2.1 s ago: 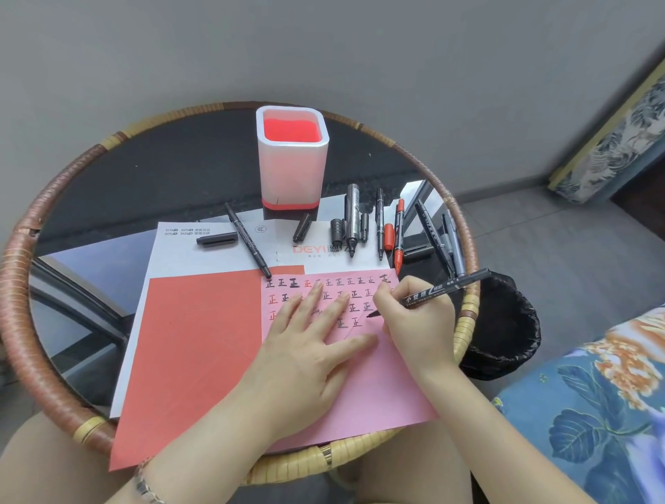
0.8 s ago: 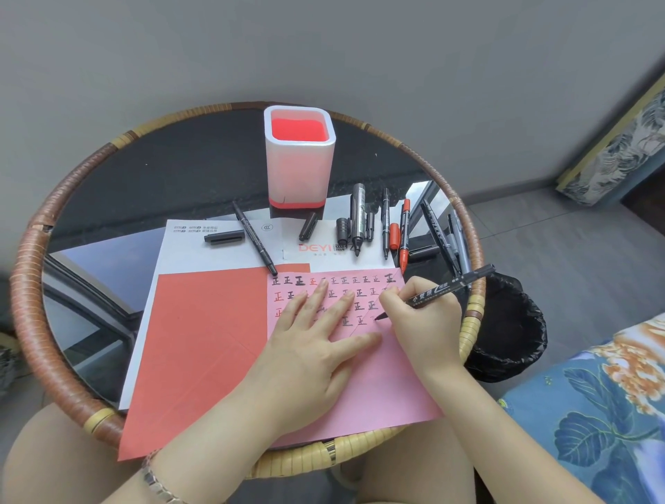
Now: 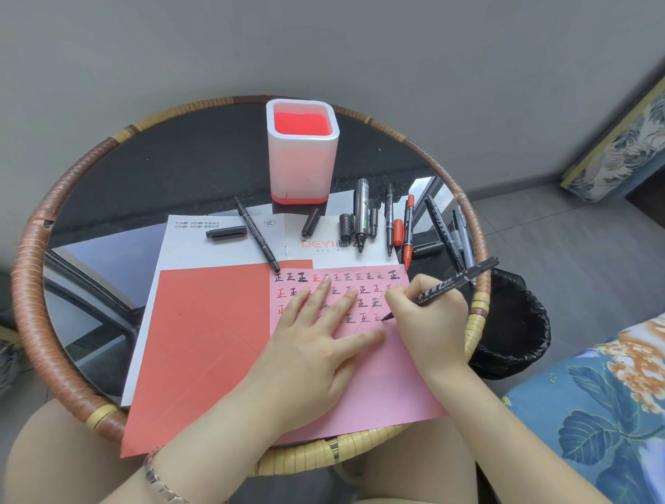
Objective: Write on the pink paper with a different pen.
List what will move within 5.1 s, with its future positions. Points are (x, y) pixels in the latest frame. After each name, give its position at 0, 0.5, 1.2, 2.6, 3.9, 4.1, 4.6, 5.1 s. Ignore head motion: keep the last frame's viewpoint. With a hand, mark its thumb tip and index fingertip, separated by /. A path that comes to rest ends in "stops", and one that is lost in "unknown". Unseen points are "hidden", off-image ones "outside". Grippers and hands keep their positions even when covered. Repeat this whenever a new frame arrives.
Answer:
slim black marker: (443, 288) (417, 255) (322, 231) stops
thick whiteboard marker: (362, 214) (362, 214) (361, 215) (462, 303) (458, 298) (460, 297) (458, 298) (476, 307)
right hand: (393, 293)/(405, 316) (383, 232)/(376, 223) (370, 198)/(352, 189) (398, 280)/(411, 286) (411, 285)/(429, 309) (411, 286)/(428, 309) (409, 291)/(429, 314) (432, 287)/(444, 312)

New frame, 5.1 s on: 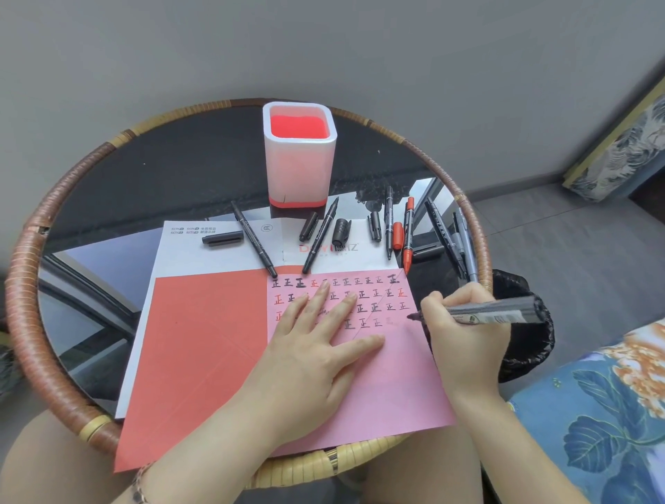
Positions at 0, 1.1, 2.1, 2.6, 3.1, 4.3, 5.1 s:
thick whiteboard marker: (478, 313) (357, 235) stops
slim black twin-tip marker: (389, 222) (388, 226) (512, 250) (485, 303) (484, 294) (473, 295) (475, 294)
left hand: (352, 353)/(376, 336) (351, 355)/(373, 338) (352, 354)/(372, 344) (356, 363)/(365, 346) (392, 387)/(399, 344) (385, 382)/(396, 341) (387, 380)/(398, 338)
right hand: (432, 292)/(444, 318) (401, 202)/(381, 194) (492, 214)/(499, 245) (437, 270)/(427, 291) (421, 267)/(431, 309) (421, 282)/(429, 310) (419, 285)/(427, 314)

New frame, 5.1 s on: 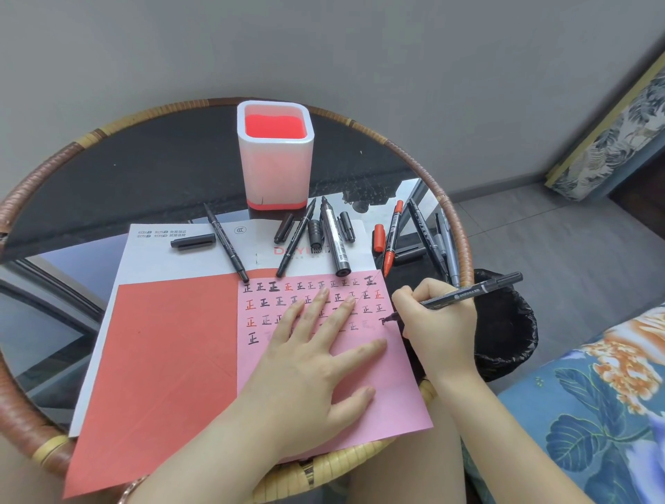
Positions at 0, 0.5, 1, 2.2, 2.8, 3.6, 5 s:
slim black twin-tip marker: (455, 296) (449, 296) (480, 300) (358, 232) stops
red twin-tip marker: (393, 238) (393, 238) (393, 238) (391, 239) (417, 261) (319, 337) (298, 329)
left hand: (367, 386)/(378, 342) (367, 386)/(377, 343) (368, 385)/(378, 343) (367, 389)/(374, 348) (318, 381)/(326, 319) (267, 403)/(269, 355) (238, 403)/(263, 374)
right hand: (399, 288)/(408, 317) (399, 294)/(412, 321) (409, 273)/(419, 305) (390, 221)/(396, 208) (414, 238)/(400, 231) (283, 288)/(285, 304) (273, 323)/(279, 349)

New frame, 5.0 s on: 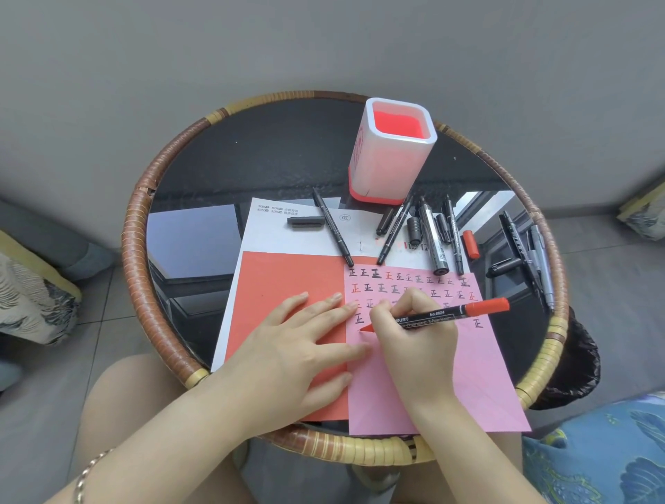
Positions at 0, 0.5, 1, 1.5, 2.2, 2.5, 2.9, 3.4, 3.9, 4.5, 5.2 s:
red twin-tip marker: (436, 315) (434, 316) (431, 316) (440, 315) (518, 288) (507, 248) (484, 256) stops
black fineliner pen: (521, 254) (521, 254) (521, 254) (521, 254) (521, 254) (521, 254) (521, 254) (532, 224) (486, 305) (454, 323) (453, 322)
left hand: (347, 374)/(362, 353) (348, 373)/(363, 357) (348, 373)/(362, 355) (349, 373)/(364, 356) (372, 358)/(383, 342) (376, 356)/(384, 340) (374, 359)/(385, 340) (376, 354)/(385, 342) (368, 367)/(379, 355) (366, 369)/(374, 362) (366, 369)/(374, 362)
right hand: (378, 307)/(396, 331) (376, 312)/(396, 333) (371, 313)/(393, 336) (381, 313)/(402, 336) (491, 263)/(491, 252) (528, 259)/(502, 239) (544, 238)/(531, 228) (524, 228)/(525, 214) (425, 264)/(404, 281) (401, 305)/(411, 326) (399, 306)/(422, 335)

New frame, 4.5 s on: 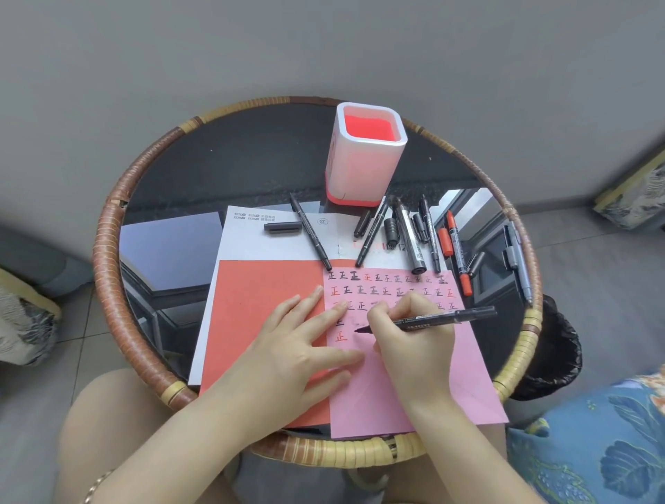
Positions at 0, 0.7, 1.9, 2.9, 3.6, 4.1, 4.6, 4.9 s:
black fineliner pen: (428, 320) (428, 319) (426, 320) (450, 319) (491, 269) (511, 272) stops
grey pen: (521, 262) (521, 262) (521, 262) (521, 262) (520, 260) (519, 258) (556, 242) (474, 294)
left hand: (346, 371)/(355, 363) (346, 371)/(354, 363) (346, 370)/(354, 363) (366, 362)/(373, 350) (362, 368)/(376, 348) (369, 358)/(376, 346) (364, 363)/(376, 348) (361, 367)/(376, 349)
right hand: (378, 305)/(387, 326) (377, 306)/(398, 334) (374, 315)/(396, 336) (413, 281)/(408, 283) (517, 263)/(487, 248) (517, 267)/(522, 247) (503, 230)/(513, 240) (417, 260)/(404, 275)

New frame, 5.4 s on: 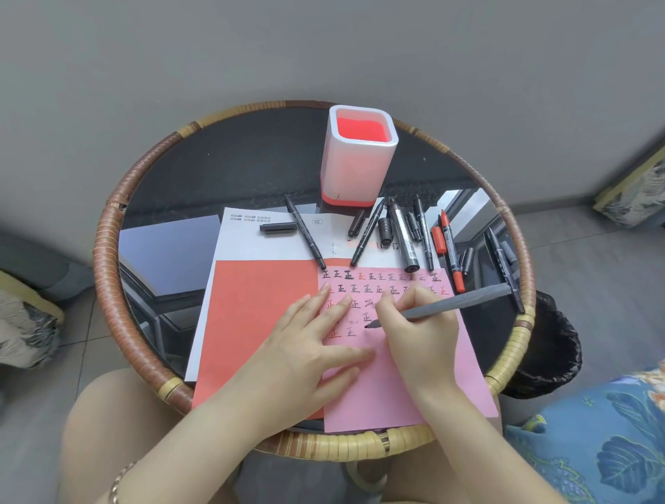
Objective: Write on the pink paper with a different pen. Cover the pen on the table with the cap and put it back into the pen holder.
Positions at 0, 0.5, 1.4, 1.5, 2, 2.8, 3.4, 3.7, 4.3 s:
grey pen: (441, 306) (436, 308) (438, 308) (440, 308) (438, 308) (452, 316) (572, 252) (529, 247) (496, 262)
grey pen cap: (509, 253) (509, 253) (509, 253) (509, 253) (509, 253) (509, 253) (509, 253) (509, 240) (437, 251)
left hand: (353, 366)/(365, 358) (355, 365)/(366, 357) (355, 365)/(366, 357) (355, 365)/(366, 357) (355, 365)/(365, 356) (360, 366)/(370, 360) (439, 291)/(435, 297) (447, 275)/(451, 272) (425, 232)/(441, 242)
right hand: (384, 295)/(400, 325) (380, 299)/(396, 326) (383, 306)/(399, 329) (386, 306)/(402, 328) (380, 308)/(394, 329) (392, 275)/(396, 288) (522, 251)/(532, 245) (510, 248)/(511, 241) (415, 243)/(433, 239)

